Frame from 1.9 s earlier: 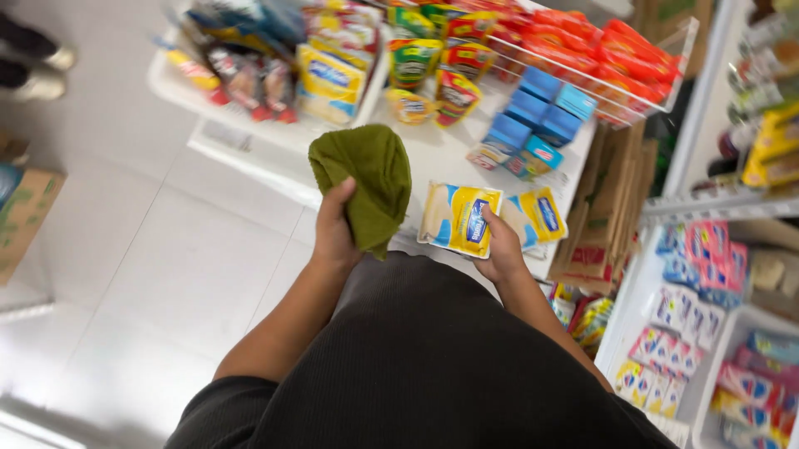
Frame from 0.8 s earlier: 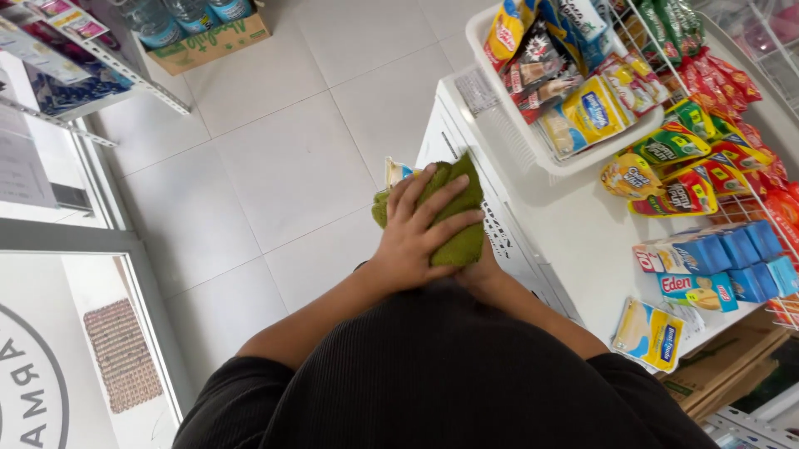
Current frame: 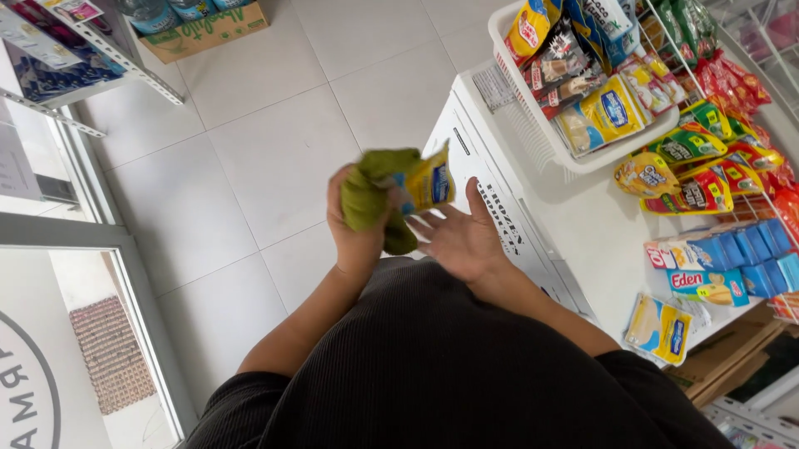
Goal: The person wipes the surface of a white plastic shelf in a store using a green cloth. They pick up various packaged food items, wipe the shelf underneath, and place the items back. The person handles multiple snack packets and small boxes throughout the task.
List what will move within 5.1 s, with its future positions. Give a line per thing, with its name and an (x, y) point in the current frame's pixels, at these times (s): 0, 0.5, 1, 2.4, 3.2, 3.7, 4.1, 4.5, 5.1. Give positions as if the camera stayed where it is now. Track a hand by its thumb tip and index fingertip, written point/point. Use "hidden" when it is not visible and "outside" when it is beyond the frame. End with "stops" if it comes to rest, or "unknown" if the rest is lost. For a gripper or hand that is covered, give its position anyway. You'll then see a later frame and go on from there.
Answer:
green cloth: (375, 195) (538, 317) (652, 299) (544, 190) (566, 205) (659, 291) (700, 350) (685, 358) (736, 356)
yellow and blue Best Foods mayonnaise pouch: (422, 183) (532, 248) (599, 247) (612, 179) (582, 177) stops
left hand: (397, 193)/(355, 166) (536, 336)/(550, 282) (650, 350)/(684, 317) (583, 200)/(569, 203) (594, 196)/(604, 189) (701, 268)/(691, 273) (745, 363)/(706, 327) (714, 344)/(695, 341) (705, 362)/(731, 346)
right hand: (474, 178)/(428, 198) (592, 235)/(510, 203) (608, 228)/(598, 229) (638, 185)/(654, 186) (635, 188)/(653, 177) (692, 341)/(662, 301) (704, 368)/(705, 360) (716, 372)/(708, 352) (697, 378)/(786, 359)

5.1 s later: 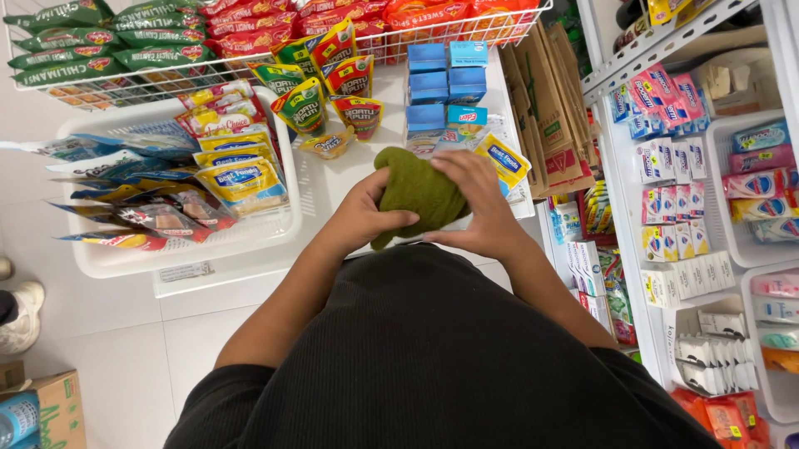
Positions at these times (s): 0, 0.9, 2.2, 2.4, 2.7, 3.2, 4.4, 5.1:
green cloth: (418, 193) (428, 237) outside outside outside outside outside (208, 414)
yellow and blue Best Foods mayonnaise pouch: (502, 163) (507, 179) (121, 447) outside outside outside outside (248, 294)
left hand: (418, 219)/(418, 183) (434, 237)/(424, 218) outside outside outside outside outside (207, 448)/(230, 409)
right hand: (416, 246)/(430, 161) (515, 186)/(537, 176) (189, 408)/(179, 417) (196, 430)/(181, 441) outside outside outside (218, 300)/(191, 325)

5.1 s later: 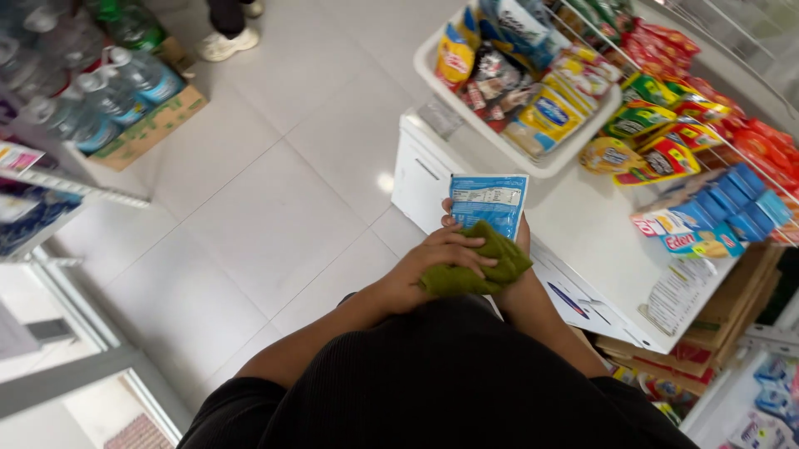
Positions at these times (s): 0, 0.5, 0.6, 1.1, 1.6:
green cloth: (478, 262) (470, 214) (474, 200) (470, 136) (454, 107)
yellow and blue Best Foods mayonnaise pouch: (487, 208) (574, 163) (593, 153) (540, 155) (531, 156)
left hand: (464, 284)/(485, 274) (465, 199)/(462, 184) (469, 186)/(466, 169) (470, 123)/(477, 111) (455, 95)/(468, 84)
right hand: (499, 194)/(459, 190) (591, 179)/(581, 170) (594, 165)/(618, 153) (540, 159)/(560, 147) (532, 174)/(557, 152)

